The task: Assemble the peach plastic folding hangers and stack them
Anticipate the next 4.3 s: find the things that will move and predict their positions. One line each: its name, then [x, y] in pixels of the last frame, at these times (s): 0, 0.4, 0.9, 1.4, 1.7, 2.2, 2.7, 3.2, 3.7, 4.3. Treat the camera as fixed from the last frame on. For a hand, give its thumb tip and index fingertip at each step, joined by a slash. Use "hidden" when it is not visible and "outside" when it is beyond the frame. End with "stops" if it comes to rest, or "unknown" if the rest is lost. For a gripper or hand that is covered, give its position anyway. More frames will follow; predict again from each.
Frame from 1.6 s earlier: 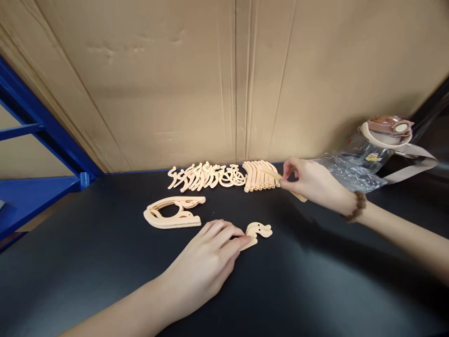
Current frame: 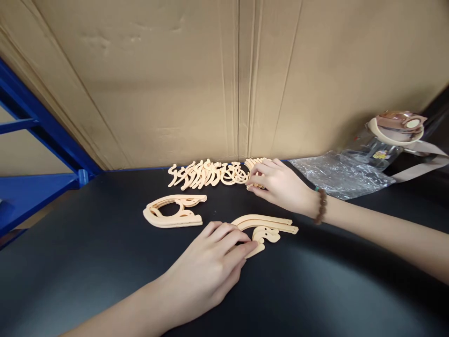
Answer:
peach hanger hook: [243, 176] [241, 176] [251, 190] [261, 214] [259, 222] [269, 211] [281, 183] [284, 178] stops
left hand: [243, 258]/[263, 249] [242, 256]/[260, 249] [240, 251]/[253, 244] [240, 244]/[242, 239] [241, 249]/[247, 249] [253, 262]/[266, 267] [165, 212]/[170, 180] [166, 206]/[171, 189] [166, 209]/[171, 185] [174, 206]/[171, 169]
right hand: [250, 187]/[249, 187] [239, 179]/[243, 182] [264, 188]/[265, 192] [270, 210]/[275, 227] [277, 213]/[256, 229] [263, 250]/[259, 252] [275, 207]/[271, 208] [279, 202]/[275, 204] stops

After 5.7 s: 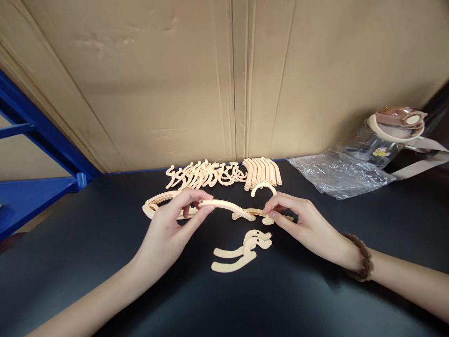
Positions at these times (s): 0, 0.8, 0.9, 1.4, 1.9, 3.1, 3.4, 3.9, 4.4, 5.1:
peach curved hanger arm: [226, 205] [233, 228] [233, 244] [241, 252] [194, 237] [244, 248] stops
peach hanger hook: [271, 190] [268, 199] [268, 201] [264, 210] [260, 216] [270, 208] [273, 207] stops
left hand: [211, 206]/[211, 202] [236, 231]/[248, 229] [239, 246]/[243, 252] [242, 259]/[239, 272] [251, 263]/[247, 265] [252, 262]/[252, 249] [251, 256]/[254, 244] [249, 254]/[252, 242] [248, 252]/[245, 252] [248, 250]/[246, 250]
right hand: [269, 212]/[266, 219] [262, 232]/[263, 235] [261, 234]/[262, 234] [263, 243]/[260, 241] [264, 247]/[262, 248] [260, 235]/[262, 238] [264, 235]/[261, 235] [259, 229]/[261, 237] [260, 230]/[262, 240] [260, 229]/[262, 240]

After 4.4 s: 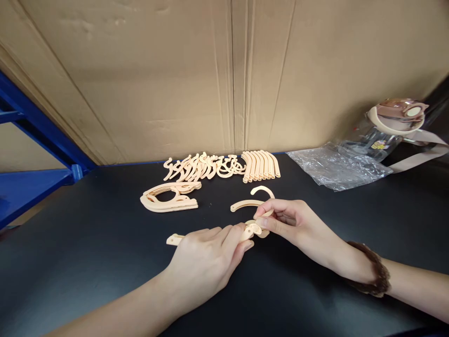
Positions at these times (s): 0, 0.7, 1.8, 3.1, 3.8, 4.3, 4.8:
peach curved hanger arm: [242, 234] [242, 234] [247, 240] [199, 258] [196, 260] [202, 254] [216, 233]
peach curved hanger arm: [253, 202] [253, 202] [253, 202] [254, 226] [254, 226] [255, 230] [256, 230]
peach hanger hook: [271, 196] [272, 197] [271, 198] [227, 194] [233, 198] [234, 195] [238, 191]
left hand: [245, 240]/[242, 241] [245, 238]/[244, 238] [251, 248]/[247, 249] [227, 211]/[237, 209] [232, 217]/[242, 217] [235, 222]/[241, 224] [229, 218]/[241, 209]
right hand: [257, 219]/[259, 229] [257, 218]/[260, 229] [256, 228]/[261, 238] [262, 229]/[263, 227] [262, 228]/[266, 227] [260, 231]/[269, 233] [260, 231]/[274, 241]

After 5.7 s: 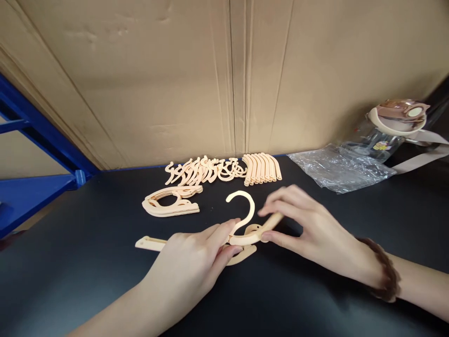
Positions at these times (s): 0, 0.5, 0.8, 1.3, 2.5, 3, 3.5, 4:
peach curved hanger arm: [158, 245] [251, 267] [247, 244] [258, 209] [256, 209] [258, 210] [260, 227] [259, 223]
peach curved hanger arm: [264, 229] [266, 199] [254, 201] [259, 182] [257, 189] [256, 190] [267, 165] [272, 159]
peach hanger hook: [251, 206] [257, 204] [249, 213] [255, 192] [254, 198] [255, 199] [260, 171] [267, 167]
peach notched hanger end piece: [250, 229] [250, 229] [250, 229] [250, 229] [216, 212] [214, 210] [224, 218] [226, 228]
left hand: [236, 245]/[240, 225] [252, 274]/[253, 247] [240, 244]/[236, 230] [229, 228]/[231, 204] [225, 225]/[222, 211] [222, 215]/[227, 216] [227, 219]/[229, 236] [224, 231]/[216, 250]
right hand: [265, 232]/[264, 220] [266, 243]/[270, 235] [272, 228]/[265, 233] [271, 218]/[271, 214] [271, 218]/[263, 212] [268, 222]/[256, 200] [271, 207]/[263, 170] [274, 205]/[269, 166]

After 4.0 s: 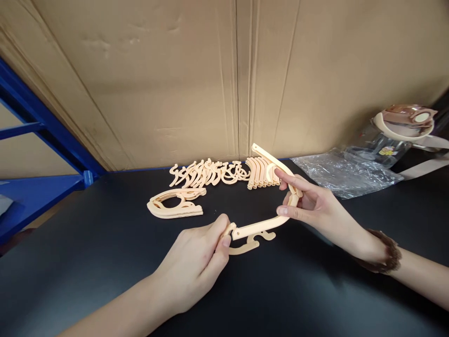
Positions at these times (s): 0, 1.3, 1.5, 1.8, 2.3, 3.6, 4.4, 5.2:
peach curved hanger arm: [262, 226] [260, 233] [260, 232] [260, 232] [260, 236] [258, 233] [236, 238] [218, 209]
peach curved hanger arm: [276, 162] [269, 172] [271, 168] [269, 171] [268, 177] [269, 178] [273, 204] [247, 246]
peach hanger hook: [271, 169] [263, 178] [264, 176] [263, 178] [261, 182] [260, 179] [260, 200] [238, 224]
peach notched hanger end piece: [229, 230] [229, 240] [228, 243] [229, 241] [229, 247] [246, 222] [220, 204] [231, 200]
left hand: [228, 233]/[219, 252] [237, 242]/[223, 254] [238, 244]/[222, 255] [238, 241]/[219, 248] [239, 245]/[216, 252] [224, 235]/[235, 247] [225, 210]/[230, 207] [218, 214]/[221, 202]
right hand: [277, 208]/[273, 169] [274, 216]/[266, 178] [275, 217]/[269, 175] [274, 216]/[267, 178] [272, 218]/[265, 183] [283, 192]/[264, 186] [273, 251]/[251, 220] [271, 270]/[243, 235]

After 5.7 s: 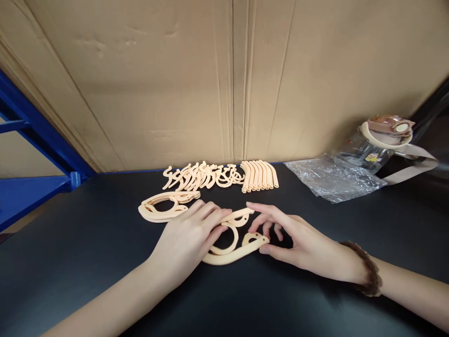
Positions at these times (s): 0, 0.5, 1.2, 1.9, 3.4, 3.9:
peach curved hanger arm: [223, 220] [229, 214] [221, 218] [218, 214] [239, 214] [239, 217]
peach curved hanger arm: [236, 254] [236, 252] [238, 255] [238, 241] [242, 240] [242, 247]
peach notched hanger end piece: [248, 239] [286, 227] [274, 223] [275, 213] [264, 233] [271, 248]
left hand: [224, 224]/[230, 215] [223, 218]/[228, 212] [245, 263]/[245, 259] [239, 245]/[235, 247] [237, 242]/[236, 249] [241, 250]/[235, 256]
right hand: [263, 251]/[246, 207] [285, 211]/[264, 203] [282, 226]/[259, 219] [274, 217]/[276, 227] [264, 241]/[269, 249] [260, 261]/[279, 253]

